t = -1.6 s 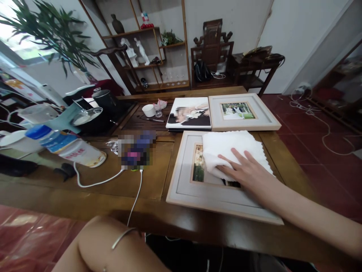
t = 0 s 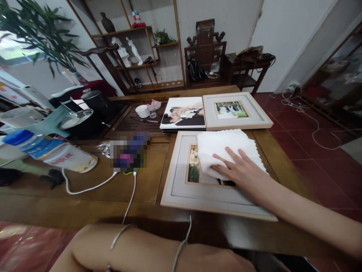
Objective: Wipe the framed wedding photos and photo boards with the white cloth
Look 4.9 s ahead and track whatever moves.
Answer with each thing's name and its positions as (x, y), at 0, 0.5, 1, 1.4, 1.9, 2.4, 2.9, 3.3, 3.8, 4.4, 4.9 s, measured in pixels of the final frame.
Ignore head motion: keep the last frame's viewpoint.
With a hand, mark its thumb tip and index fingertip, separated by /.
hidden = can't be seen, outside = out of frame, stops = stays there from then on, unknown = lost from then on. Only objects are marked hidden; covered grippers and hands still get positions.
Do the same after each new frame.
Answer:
white cloth: (227, 153) (228, 153) (230, 152) (237, 130) (231, 135) (242, 161) (237, 147) (238, 153) (238, 158) (241, 175) (240, 141)
right hand: (235, 170)/(209, 164) (235, 170)/(210, 164) (244, 165)/(216, 158) (251, 139)/(227, 134) (235, 150)/(218, 144) (241, 184)/(221, 176) (242, 167)/(220, 156) (235, 172)/(216, 167) (241, 175)/(218, 170) (234, 191)/(215, 192) (249, 155)/(221, 149)

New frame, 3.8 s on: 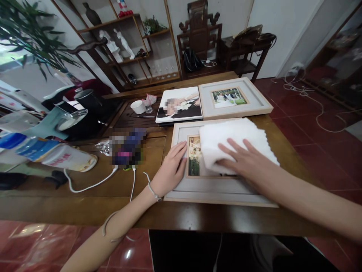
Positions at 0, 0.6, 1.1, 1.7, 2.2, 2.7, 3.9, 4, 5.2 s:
white cloth: (235, 145) (239, 162) (237, 128) (250, 180) (234, 129) (240, 194) (226, 175) (224, 154) (238, 119)
right hand: (240, 162)/(215, 159) (233, 179)/(213, 181) (247, 141)/(218, 137) (234, 200)/(223, 202) (236, 147)/(214, 142) (219, 219)/(211, 215) (218, 200)/(201, 197) (222, 175)/(201, 172) (263, 130)/(228, 119)

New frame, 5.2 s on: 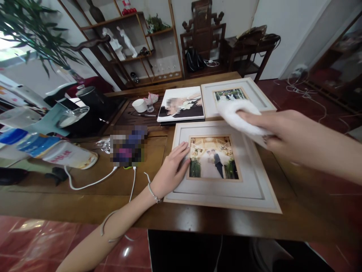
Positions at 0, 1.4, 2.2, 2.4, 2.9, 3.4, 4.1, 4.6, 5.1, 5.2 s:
white cloth: (242, 119) (244, 119) (252, 174) (250, 183) (238, 128) (246, 180) (241, 138) (239, 169) (234, 135) (236, 147)
right hand: (268, 131)/(231, 119) (259, 144)/(234, 129) (239, 194)/(224, 191) (248, 203)/(220, 198) (237, 148)/(217, 140) (234, 209)/(213, 195) (235, 157)/(218, 150) (226, 191)/(210, 182) (230, 154)/(213, 148) (230, 171)/(212, 164)

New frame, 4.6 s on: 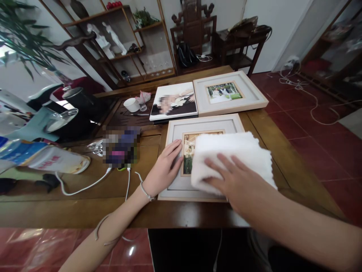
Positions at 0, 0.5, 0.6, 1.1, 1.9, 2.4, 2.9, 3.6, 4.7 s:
white cloth: (232, 162) (226, 129) (228, 141) (231, 155) (234, 188) (220, 123) (225, 183) (215, 126) (215, 122)
right hand: (220, 185)/(204, 177) (223, 148)/(206, 144) (224, 166)/(206, 160) (223, 178)/(201, 169) (210, 215)/(199, 206) (219, 143)/(199, 135) (227, 214)/(197, 204) (221, 142)/(198, 141) (217, 141)/(198, 140)

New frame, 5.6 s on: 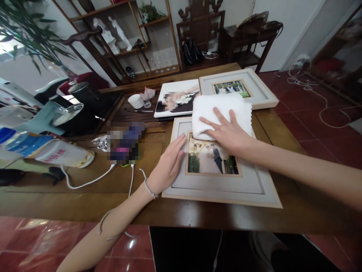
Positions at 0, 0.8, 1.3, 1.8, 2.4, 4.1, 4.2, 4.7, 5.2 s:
white cloth: (222, 118) (239, 159) (198, 123) (249, 113) (245, 128) hidden (259, 94) (254, 162) (242, 128)
left hand: (183, 153)/(190, 138) (188, 158)/(193, 145) (188, 156)/(193, 149) (187, 156)/(191, 144) stops
right hand: (223, 139)/(200, 135) (245, 176)/(217, 176) (205, 138)/(184, 136) (263, 121)/(232, 122) (236, 147)/(225, 142) unknown

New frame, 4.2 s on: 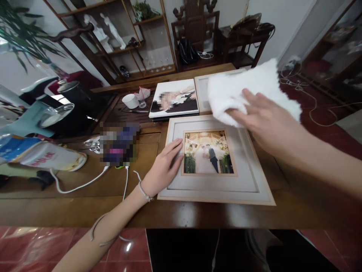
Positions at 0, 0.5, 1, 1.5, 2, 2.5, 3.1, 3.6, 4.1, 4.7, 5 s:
white cloth: (251, 94) (247, 161) (236, 128) (238, 164) (229, 136) (227, 123) (223, 146) (230, 139) (236, 146) (236, 167) (228, 171)
right hand: (251, 120)/(224, 111) (233, 179)/(221, 178) (238, 148)/(214, 138) (230, 175)/(211, 170) (226, 154)/(204, 147) (228, 140)/(209, 135) (229, 167)/(202, 162) (233, 163)/(207, 156) (234, 165)/(213, 162) (231, 189)/(215, 188) (239, 192)/(210, 191)

